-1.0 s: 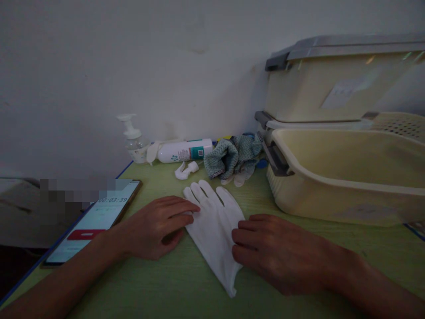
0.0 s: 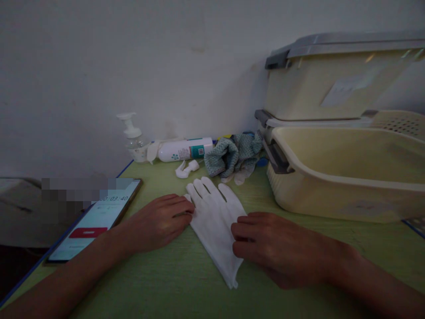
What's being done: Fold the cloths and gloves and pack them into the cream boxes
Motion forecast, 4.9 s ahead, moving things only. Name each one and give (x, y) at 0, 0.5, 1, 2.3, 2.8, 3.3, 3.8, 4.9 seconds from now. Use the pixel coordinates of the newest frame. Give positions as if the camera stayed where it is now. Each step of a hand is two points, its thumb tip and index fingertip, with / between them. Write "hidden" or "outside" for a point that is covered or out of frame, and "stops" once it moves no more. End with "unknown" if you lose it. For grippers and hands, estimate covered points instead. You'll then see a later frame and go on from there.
white cotton glove: (219, 227) (216, 227) (216, 227) (220, 232) (224, 243) stops
left hand: (191, 216)/(190, 222) (187, 246)/(201, 253) (197, 285)/(226, 288) (206, 244)/(221, 219) (215, 264)/(227, 220) (225, 249)/(231, 208) (226, 247)/(231, 207) (232, 271)/(244, 224)
right hand: (250, 255)/(246, 261) (243, 268)/(242, 271) (231, 260)/(239, 272) (234, 300)/(224, 294) (240, 214)/(233, 219) (235, 208)/(234, 198) (235, 211)/(228, 195) (239, 205)/(239, 203)

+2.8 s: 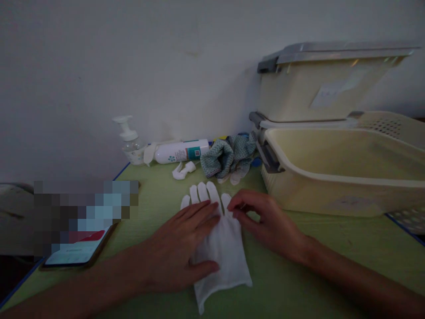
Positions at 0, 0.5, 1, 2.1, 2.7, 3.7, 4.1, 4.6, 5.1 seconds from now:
white cotton glove: (220, 241) (220, 240) (220, 241) (220, 241) (219, 242) (230, 259) (230, 256) (228, 250) (211, 239)
left hand: (212, 261)/(223, 219) (221, 247)/(227, 207) (222, 245)/(227, 206) (228, 268)/(239, 223) (230, 270)/(242, 227) outside/(261, 286) (251, 318)/(282, 292) (234, 315)/(271, 293) (213, 286)/(239, 245)
right hand: (235, 212)/(228, 217) (231, 208)/(230, 197) (231, 210)/(224, 194) (234, 204)/(234, 202) (230, 200)/(225, 202) (207, 297)/(182, 246) (205, 272)/(187, 229) (210, 226)/(199, 201) (233, 213)/(226, 216)

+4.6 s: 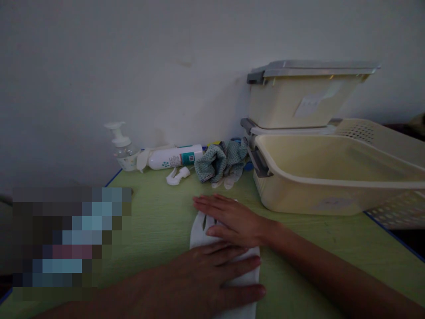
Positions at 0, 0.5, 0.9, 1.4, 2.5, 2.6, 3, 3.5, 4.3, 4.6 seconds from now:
white cotton glove: (222, 253) (206, 244) (207, 243) (211, 243) (207, 245) (207, 245) (207, 244) (206, 245) (205, 246) (203, 247)
left hand: (228, 318)/(263, 293) (208, 291)/(233, 249) (216, 283)/(221, 218) (221, 274)/(220, 212) (209, 242)/(217, 230) (209, 240)/(216, 237) (206, 231)/(207, 242) (199, 235)/(209, 245) (189, 243)/(206, 252) (189, 233)/(204, 242)
right hand: (205, 231)/(193, 206) (226, 217)/(220, 220) (221, 222)/(222, 195) (225, 231)/(218, 185) (218, 238)/(221, 245) (218, 238)/(222, 244) (219, 239)/(222, 242) (236, 255)/(218, 248) (217, 247)/(218, 247) (215, 251)/(218, 253)

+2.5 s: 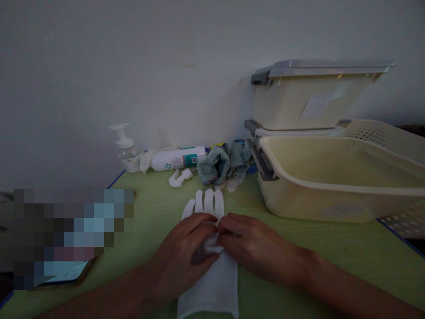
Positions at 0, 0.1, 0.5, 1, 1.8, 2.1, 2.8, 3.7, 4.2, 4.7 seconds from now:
white cotton glove: (209, 251) (209, 251) (209, 250) (208, 251) (207, 252) (205, 253) (211, 272) (211, 230) stops
left hand: (211, 247)/(220, 235) (212, 246)/(219, 243) (209, 236)/(209, 248) (201, 241)/(211, 251) (191, 249)/(208, 258) (191, 238)/(207, 248) (204, 259)/(227, 228) (198, 250)/(212, 197) (198, 206)/(197, 183) (197, 211)/(201, 193)
right hand: (221, 243)/(224, 252) (221, 244)/(225, 250) (222, 245)/(225, 248) (239, 263)/(221, 254) (220, 253)/(221, 254) (218, 257)/(220, 259) unknown

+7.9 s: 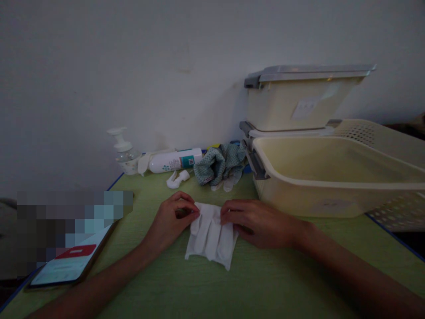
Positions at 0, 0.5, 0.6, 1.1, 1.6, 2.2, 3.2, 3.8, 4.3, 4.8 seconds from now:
left hand: (199, 211)/(199, 213) (181, 191)/(178, 197) (180, 190)/(177, 197) (169, 183)/(162, 202) (200, 224)/(197, 197) (201, 254)/(201, 199) (196, 239)/(205, 212) (197, 239)/(211, 214) (197, 239)/(216, 227) (200, 242)/(220, 226)
right hand: (235, 226)/(220, 228) (235, 225)/(220, 229) (235, 225)/(220, 228) (234, 226)/(220, 229) (228, 227)/(225, 227) (233, 220)/(230, 221) (236, 224)/(231, 228) (231, 227)/(224, 223) (230, 233)/(222, 238) (231, 237)/(219, 241)

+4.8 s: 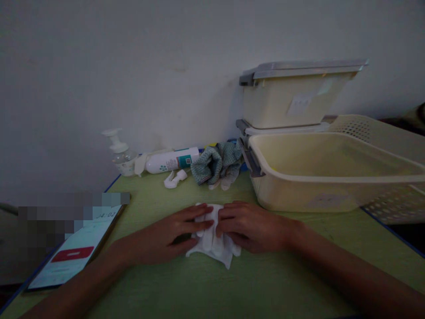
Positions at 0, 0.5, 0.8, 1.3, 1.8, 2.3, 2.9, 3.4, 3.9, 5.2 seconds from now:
left hand: (198, 241)/(217, 224) (198, 245)/(217, 225) (198, 243)/(217, 224) (198, 244)/(216, 225) (202, 241)/(219, 213) (204, 244)/(224, 221) (202, 245)/(230, 238) (208, 269)/(231, 237) (209, 279)/(233, 232) (179, 196)/(187, 202)
right hand: (228, 235)/(217, 239) (230, 232)/(215, 242) (228, 226)/(216, 233) (228, 222)/(215, 229) (228, 222)/(233, 223) (235, 231)/(235, 234) (227, 236)/(230, 238) (224, 225)/(222, 229) (229, 215)/(209, 209) (210, 289)/(192, 222)

